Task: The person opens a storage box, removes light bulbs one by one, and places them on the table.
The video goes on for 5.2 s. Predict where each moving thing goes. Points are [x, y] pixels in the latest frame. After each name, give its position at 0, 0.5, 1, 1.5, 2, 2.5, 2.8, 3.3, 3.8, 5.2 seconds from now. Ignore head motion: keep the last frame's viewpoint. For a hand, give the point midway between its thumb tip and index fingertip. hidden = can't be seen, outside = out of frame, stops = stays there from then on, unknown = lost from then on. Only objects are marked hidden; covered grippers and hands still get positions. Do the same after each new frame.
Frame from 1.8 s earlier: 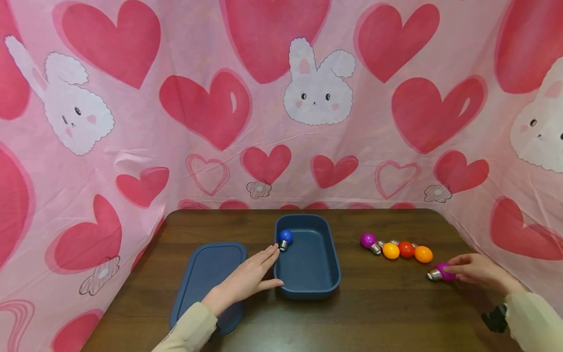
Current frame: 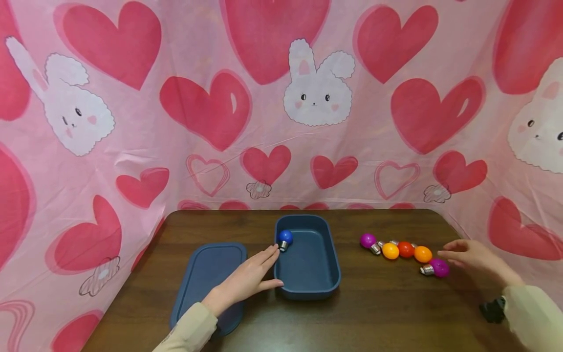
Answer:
right hand: [447, 254] [419, 245] [383, 240] [350, 234] [325, 233] [309, 233] [302, 234] [290, 236] [286, 236] [290, 234]

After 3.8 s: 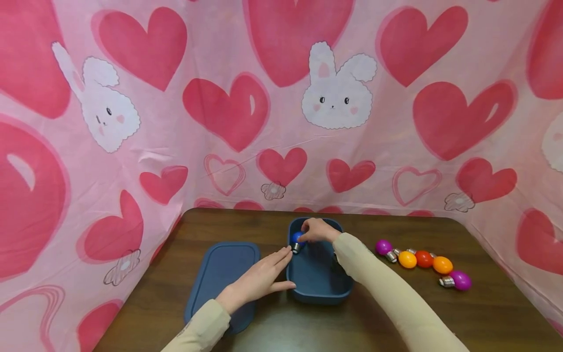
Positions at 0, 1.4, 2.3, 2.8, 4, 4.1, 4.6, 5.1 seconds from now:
blue light bulb: [299, 241] [303, 237] [324, 234] [343, 230] [394, 248] [397, 251] [411, 268] [415, 277]
right hand: [299, 238] [304, 236] [326, 232] [346, 229] [398, 249] [402, 252] [416, 269] [421, 278]

